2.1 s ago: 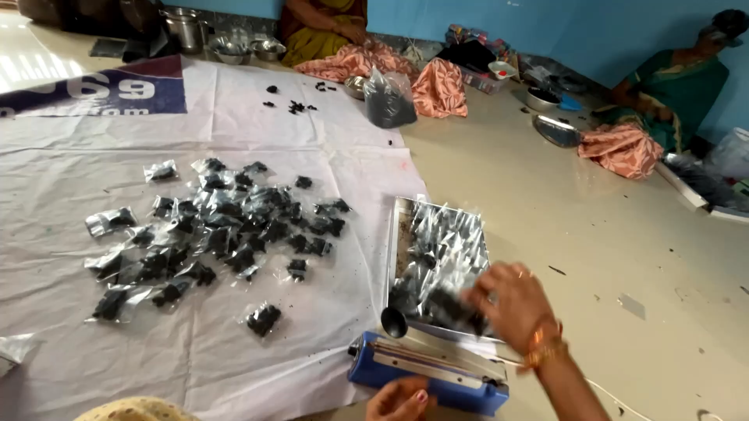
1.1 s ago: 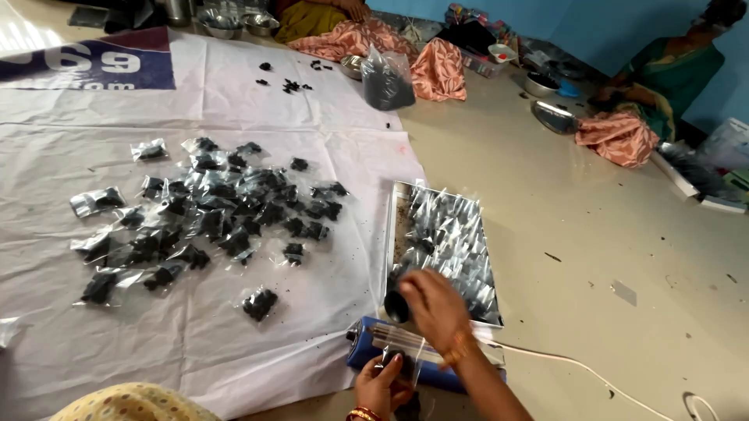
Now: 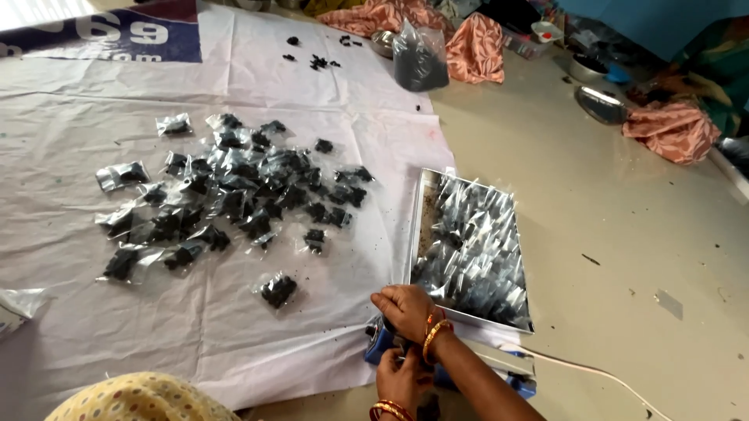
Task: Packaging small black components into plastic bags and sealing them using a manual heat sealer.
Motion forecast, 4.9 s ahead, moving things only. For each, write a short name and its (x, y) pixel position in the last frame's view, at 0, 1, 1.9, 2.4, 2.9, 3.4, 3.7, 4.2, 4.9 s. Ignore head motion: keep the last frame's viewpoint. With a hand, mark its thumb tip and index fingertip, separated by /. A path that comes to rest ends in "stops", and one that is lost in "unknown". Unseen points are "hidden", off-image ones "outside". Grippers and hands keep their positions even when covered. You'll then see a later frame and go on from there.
blue heat sealer with black-knobbed lever: (447, 360) (460, 349) (460, 349) (460, 349) (460, 349) (451, 358) (448, 361) (446, 361) (458, 356)
small clear bag of black components: (407, 353) (238, 255) stops
small clear bag of black components: (428, 407) (423, 402) (425, 373) (422, 374) (422, 372) (414, 357) stops
left hand: (416, 346)/(411, 352) (367, 349)/(354, 351) (418, 362)/(419, 355) (417, 360)/(419, 354) (420, 367)/(419, 365) (418, 354)/(418, 358) (420, 351)/(418, 358) (416, 348)/(418, 357) (399, 332)/(401, 340)
right hand: (373, 296)/(388, 307) (424, 407)/(442, 382) (438, 369)/(447, 358) (429, 377)/(428, 368) (441, 366)/(444, 353) (409, 291)/(411, 293) (388, 279)/(402, 302) (372, 292)/(386, 308) (433, 267)/(428, 281)

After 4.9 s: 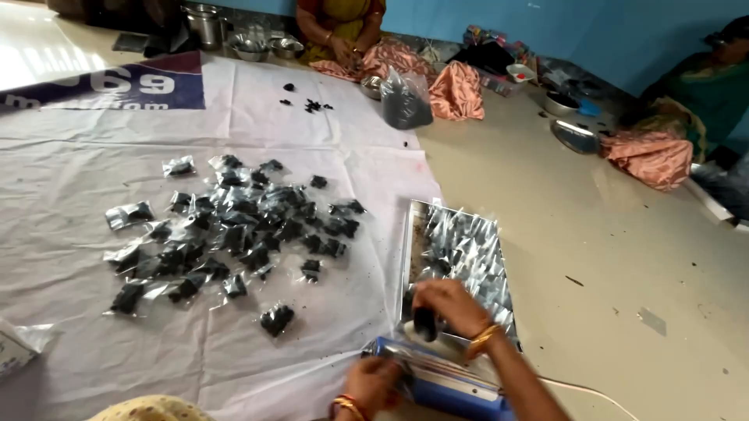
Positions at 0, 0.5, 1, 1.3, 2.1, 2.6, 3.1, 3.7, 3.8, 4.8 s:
small clear bag of black components: (401, 377) (286, 277) stops
small clear bag of black components: hidden hidden (482, 304) (482, 355) (430, 396) (417, 384) (411, 383) (406, 371) (405, 372) (351, 339)
left hand: (391, 357)/(394, 366) (376, 378)/(377, 383) (399, 399)/(402, 400) (435, 416)/(438, 388) (415, 385)/(419, 381) (417, 390)/(417, 387) (419, 377)/(418, 379) (422, 375)/(419, 380) (421, 375)/(420, 380) (347, 332)/(347, 334)
right hand: (419, 290)/(416, 304) (482, 313)/(483, 312) (494, 290)/(488, 291) (492, 336)/(488, 341) (434, 400)/(432, 379) (438, 378)/(447, 349) (397, 302)/(401, 311) (368, 309)/(390, 325) (366, 313)/(388, 328) (460, 285)/(464, 283)

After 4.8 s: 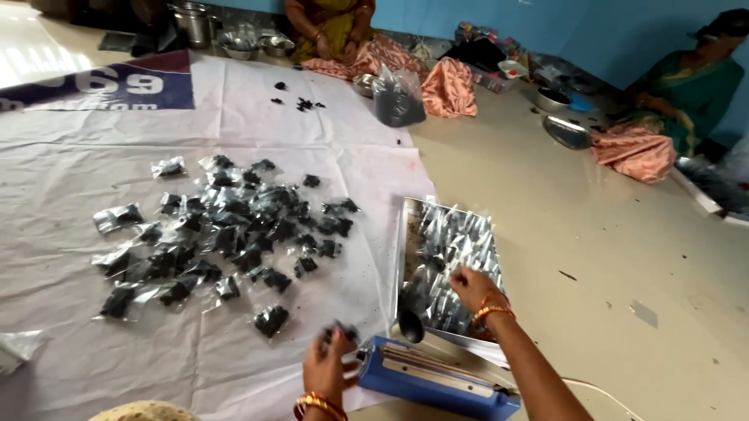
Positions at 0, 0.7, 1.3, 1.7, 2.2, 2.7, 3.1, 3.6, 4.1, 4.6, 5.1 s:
blue heat sealer with black-knobbed lever: (440, 371) (440, 371) (440, 371) (440, 371) (428, 368) (425, 361) (423, 358) (436, 363) stops
small clear bag of black components: (339, 336) (293, 308) stops
small clear bag of black components: hidden (458, 395) (423, 404) (410, 393) (405, 373) (398, 369) (397, 370) (349, 359) (291, 333) stops
small clear bag of black components: hidden hidden hidden hidden hidden hidden hidden hidden (484, 294) (437, 391) (430, 395)
left hand: (337, 329)/(338, 330) (436, 415)/(444, 391) (419, 391)/(420, 381) (407, 381)/(405, 378) (413, 369)/(406, 372) (407, 360)/(398, 367) (404, 371)/(402, 379) (342, 352)/(344, 357) (384, 385)/(384, 386) (432, 400)/(433, 391) (424, 392)/(428, 387)
right hand: (450, 280)/(454, 278) (472, 385)/(478, 372) (431, 395)/(421, 375) (452, 334)/(454, 334) (374, 289)/(393, 314) (362, 295)/(381, 320) (359, 301)/(376, 319) (439, 262)/(439, 271) (493, 295)/(498, 283) (450, 391)/(458, 346) (437, 384)/(436, 384)

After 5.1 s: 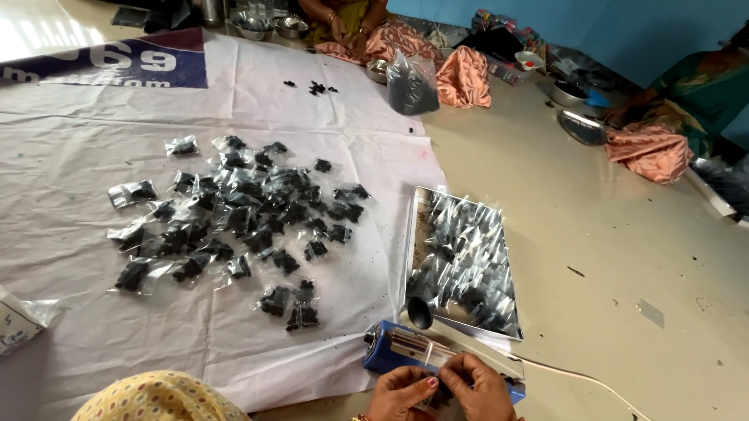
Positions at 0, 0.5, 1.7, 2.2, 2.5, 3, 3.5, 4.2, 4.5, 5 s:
blue heat sealer with black-knobbed lever: (445, 347) (445, 347) (436, 368) (443, 368) (444, 356) (444, 356) (444, 356) (444, 356) (444, 356) (439, 362)
small clear bag of black components: (437, 384) (431, 384) (409, 367) (406, 362) (412, 377) (302, 304) stops
small clear bag of black components: hidden hidden hidden hidden hidden (453, 291) (471, 346) (420, 367) (409, 359) (408, 357)
left hand: (431, 380)/(435, 376) (423, 371)/(431, 370) (421, 353)/(416, 363) (411, 360)/(412, 365) (407, 358)/(404, 365) (368, 357)/(327, 345) (431, 384)/(433, 377) (419, 367)/(417, 364) (413, 362)/(412, 358) (414, 362)/(410, 362)
right hand: (444, 374)/(443, 374) (439, 371)/(445, 367) (375, 286)/(389, 314) (371, 293)/(386, 313) (416, 259)/(411, 266) (453, 290)/(460, 283) (496, 335)/(497, 331) (459, 363)/(461, 354) (445, 292)/(443, 294) (386, 280)/(401, 298)

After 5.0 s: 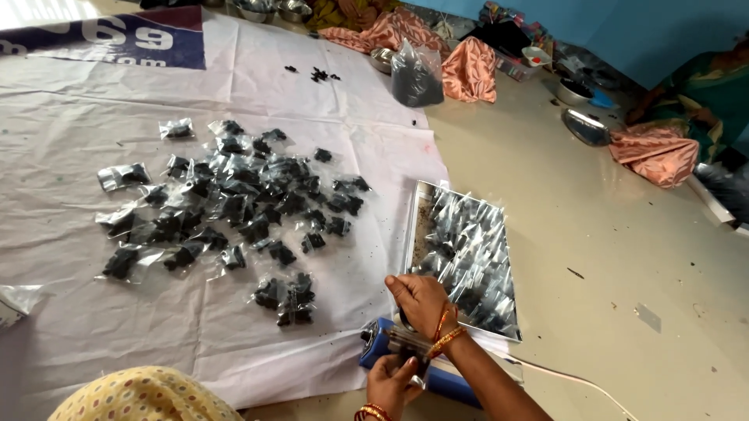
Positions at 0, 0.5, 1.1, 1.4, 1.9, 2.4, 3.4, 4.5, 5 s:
blue heat sealer with black-knobbed lever: (440, 364) (440, 364) (446, 360) (455, 351) stops
small clear bag of black components: (408, 358) (404, 359) (406, 358) (393, 339) (330, 302) stops
small clear bag of black components: hidden hidden hidden hidden (441, 272) (440, 377) (432, 378) (429, 376) (429, 383)
left hand: (412, 361)/(407, 361) (417, 362)/(409, 361) (405, 356)/(409, 360) (386, 341)/(386, 347) (357, 360)/(342, 366) unknown
right hand: (388, 278)/(403, 297) (372, 293)/(394, 314) (375, 292)/(388, 307) (446, 240)/(444, 259) (447, 282)/(454, 277) (457, 379)/(463, 365) (441, 408)/(441, 391) (436, 395)/(426, 371) (441, 399)/(443, 395)

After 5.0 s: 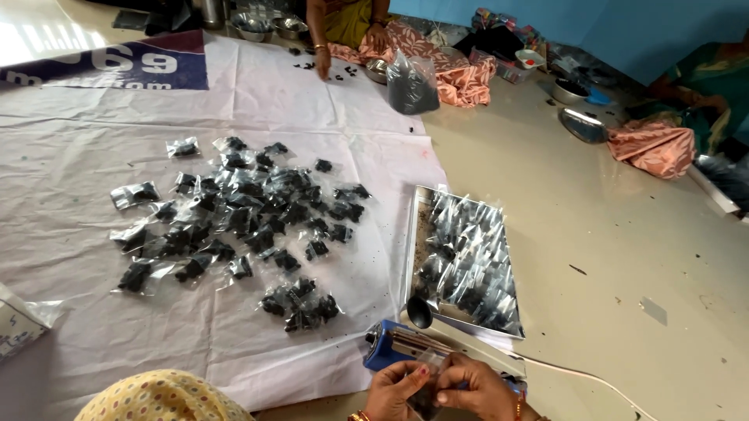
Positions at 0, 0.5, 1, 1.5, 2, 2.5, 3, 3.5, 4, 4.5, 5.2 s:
blue heat sealer with black-knobbed lever: (446, 347) (446, 347) (446, 347) (446, 347) (446, 347) (446, 347) (446, 347) (446, 347) (446, 347) (438, 360) (441, 362)
small clear bag of black components: (428, 384) (430, 379) (425, 381) (426, 373) (428, 376) (424, 381) (420, 378) (417, 370) stops
left hand: (422, 369)/(426, 367) (404, 366)/(412, 368) (413, 373)/(417, 369) (423, 383)/(423, 374) (422, 380)/(421, 373) (420, 375)/(419, 370) (418, 373)/(417, 371) (413, 365)/(411, 366) (417, 371)/(414, 367) (420, 362)/(418, 360) (423, 358)/(415, 362)
right hand: (440, 399)/(443, 395) (444, 387)/(442, 388) (438, 386)/(438, 368) (439, 385)/(442, 368) (437, 391)/(439, 373) (429, 388)/(418, 372) (425, 390)/(416, 379) (426, 377)/(433, 360) (438, 365)/(437, 364) (416, 280)/(411, 290) (384, 291)/(398, 313)

